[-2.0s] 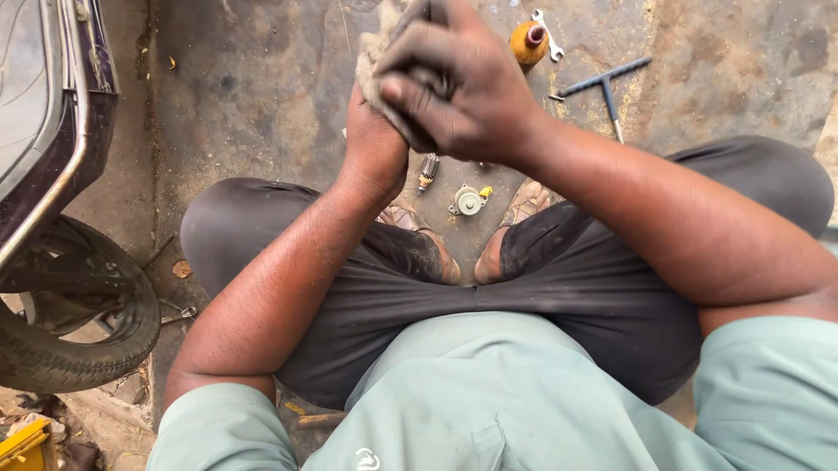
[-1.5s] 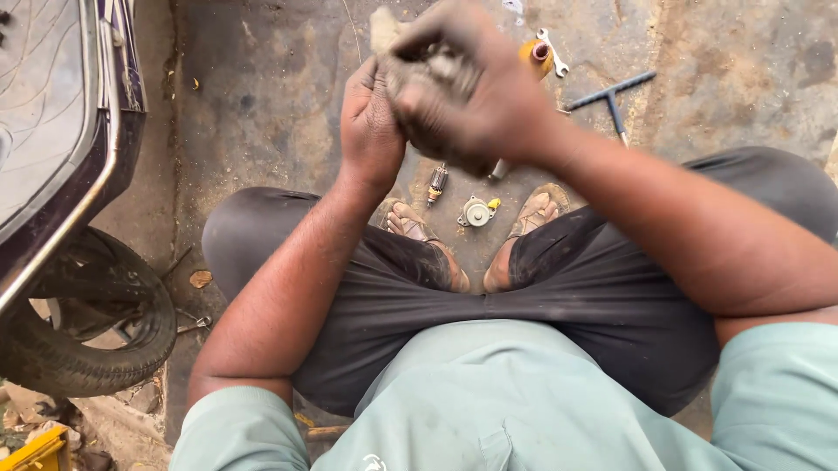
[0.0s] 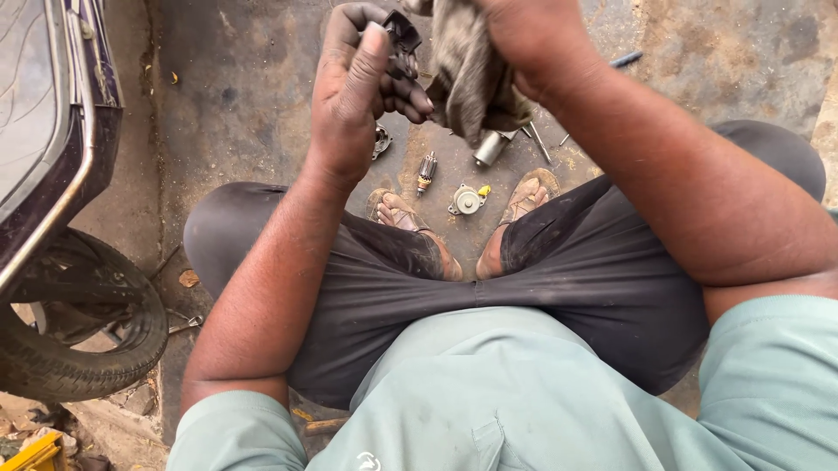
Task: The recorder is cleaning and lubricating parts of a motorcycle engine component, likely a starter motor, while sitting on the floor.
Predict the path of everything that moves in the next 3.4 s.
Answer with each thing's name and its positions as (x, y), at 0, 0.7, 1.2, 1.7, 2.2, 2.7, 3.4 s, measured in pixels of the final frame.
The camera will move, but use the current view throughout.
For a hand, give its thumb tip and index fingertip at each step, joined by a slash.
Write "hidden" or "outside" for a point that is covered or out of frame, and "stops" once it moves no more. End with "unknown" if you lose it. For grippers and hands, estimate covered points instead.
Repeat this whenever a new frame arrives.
dirty grey cloth rag: (466, 68) (393, 41) (469, 68) (399, 38) (470, 85) (397, 44) (399, 45)
small black plastic brush holder: (402, 39) (392, 29) (384, 21) (369, 12) (374, 22) (382, 7) hidden
left hand: (376, 39)/(385, 29) (334, 16)/(366, 9) (367, 32)/(378, 8) (367, 31)/(375, 18) (353, 20)/(366, 9) (348, 20)/(374, 28) (373, 38)/(435, 71)
right hand: outside/(452, 6) (382, 61)/(378, 29) outside (403, 69)/(406, 58) (425, 75)/(424, 71) (413, 71)/(406, 79) (397, 74)/(407, 51)

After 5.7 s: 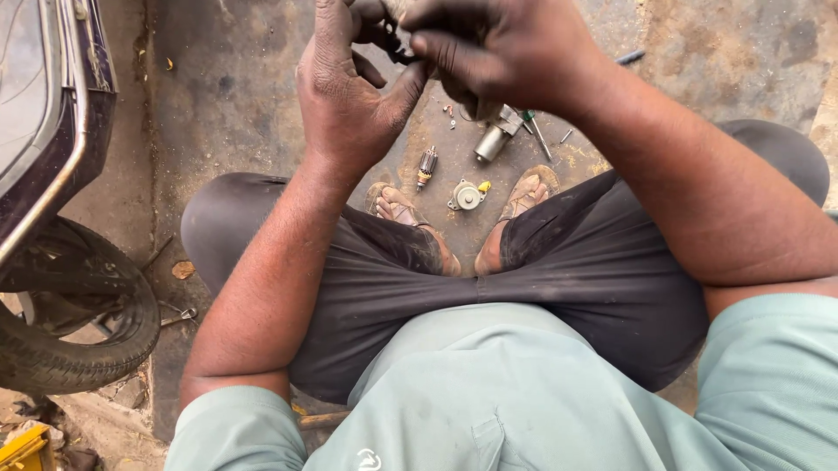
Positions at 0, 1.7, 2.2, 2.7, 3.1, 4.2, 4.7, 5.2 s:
dirty grey cloth rag: (469, 81) (506, 164) stops
small black plastic brush holder: (399, 43) hidden hidden (446, 101) hidden hidden hidden hidden
cast metal starter motor housing: (377, 126) (377, 126) (384, 128) (390, 129) (395, 130) (386, 26) (393, 25) (388, 16)

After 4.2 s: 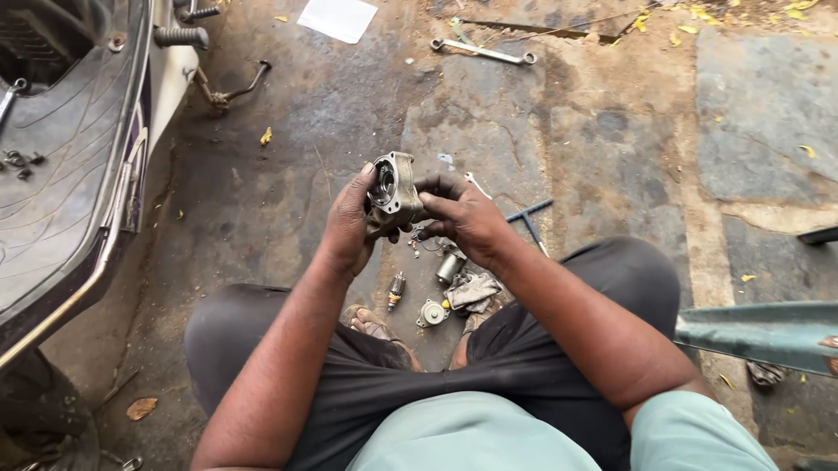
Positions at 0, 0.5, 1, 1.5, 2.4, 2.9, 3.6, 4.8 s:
cast metal starter motor housing: (393, 192) (396, 192) (394, 187) (384, 184) (424, 189) (431, 202) (414, 191) (431, 201)
left hand: (368, 166)/(400, 175) (371, 169)/(394, 175) (364, 164)/(395, 171) (361, 157)/(415, 168) (386, 169)/(406, 175) (400, 183)/(407, 175) (374, 174)/(396, 167) (402, 190)/(404, 172)
right hand: (423, 196)/(414, 189) (427, 189)/(419, 192) (420, 205)/(413, 198) (427, 197)/(430, 204) (442, 172)/(432, 184) (428, 193)/(415, 191) (441, 174)/(435, 198) (425, 194)/(416, 191)

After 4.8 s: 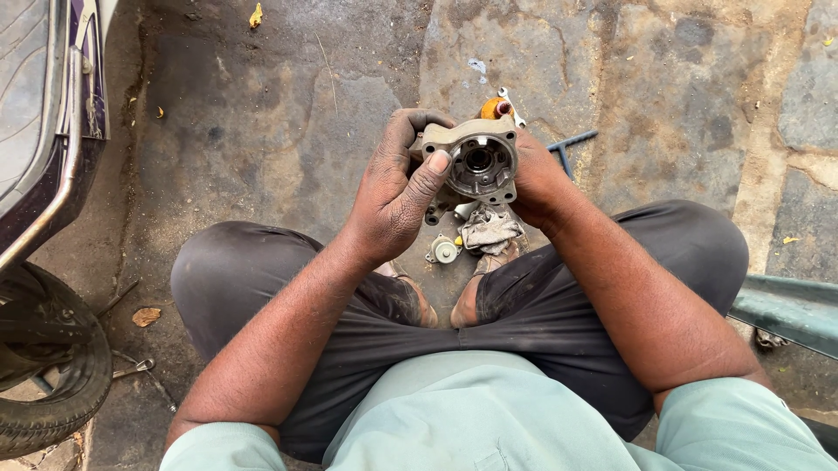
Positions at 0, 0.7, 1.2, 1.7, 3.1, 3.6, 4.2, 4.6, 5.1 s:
cast metal starter motor housing: (474, 164) (444, 136) (444, 132) (425, 118) (437, 120) (438, 118) stops
amber oil bottle with red nozzle: (495, 110) (495, 110) (495, 110) (491, 126) (480, 66) (542, 52) (551, 49) (573, 46) (578, 45)
left hand: (446, 156)/(445, 126) (395, 119)/(431, 112) (390, 115)/(429, 111) (388, 118)/(395, 115) (405, 113)/(416, 109) (407, 113)/(417, 106) stops
right hand: (463, 149)/(449, 141) (474, 151)/(453, 143) (492, 97)/(478, 142) (464, 102)/(477, 85) (496, 36)/(475, 57) (513, 78)/(543, 13) (522, 83)/(560, 17) (545, 84)/(602, 10) (549, 86)/(611, 11)

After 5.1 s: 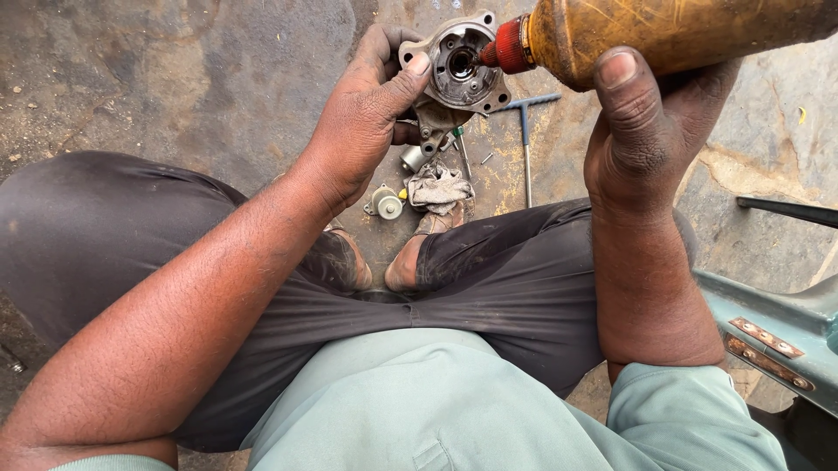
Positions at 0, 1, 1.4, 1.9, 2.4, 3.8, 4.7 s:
amber oil bottle with red nozzle: (652, 34) (650, 35) (650, 36) (654, 31) (498, 17) hidden hidden
left hand: (423, 59)/(426, 47) (421, 61)/(424, 48) (420, 58)/(422, 48) (423, 60)/(425, 49) (412, 46)/(415, 43) (415, 29)/(474, 25) (438, 55)/(451, 35)
right hand: (618, 80)/(701, 3) (619, 85)/outside (618, 83)/(677, 3) (640, 63)/outside (490, 46)/(520, 18) (523, 46)/(482, 81) (528, 40)/(490, 45)

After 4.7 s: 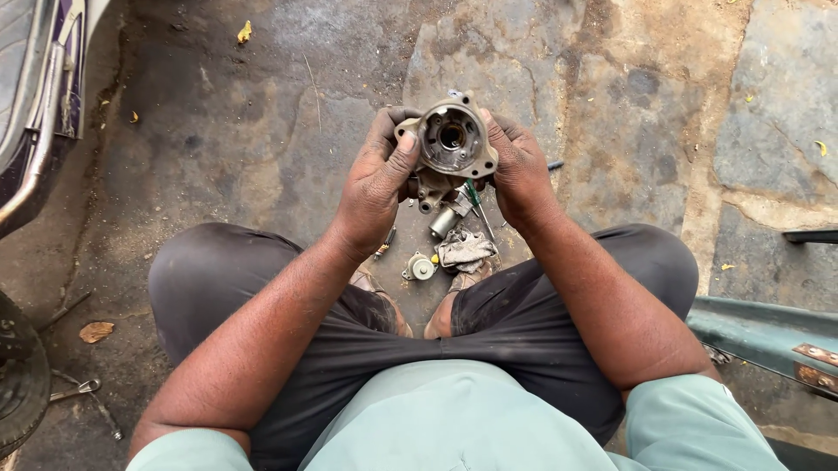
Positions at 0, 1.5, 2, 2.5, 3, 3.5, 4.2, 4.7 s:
cast metal starter motor housing: (448, 147) (461, 164) (461, 166) (411, 224) (415, 227) (416, 226) (416, 227) (427, 199)
left hand: (408, 131)/(423, 121) (432, 157)/(441, 129) (432, 153)/(439, 132) (417, 194)/(408, 185) (418, 197)/(411, 189) (419, 195)/(410, 188) (419, 197)/(409, 190) (425, 169)/(433, 166)
right hand: (487, 116)/(465, 126) (482, 119)/(460, 127) (481, 120)/(463, 129) (479, 121)/(472, 145) (479, 128)/(472, 145) (476, 128)/(469, 146) (475, 129)/(467, 149) (436, 175)/(424, 176)

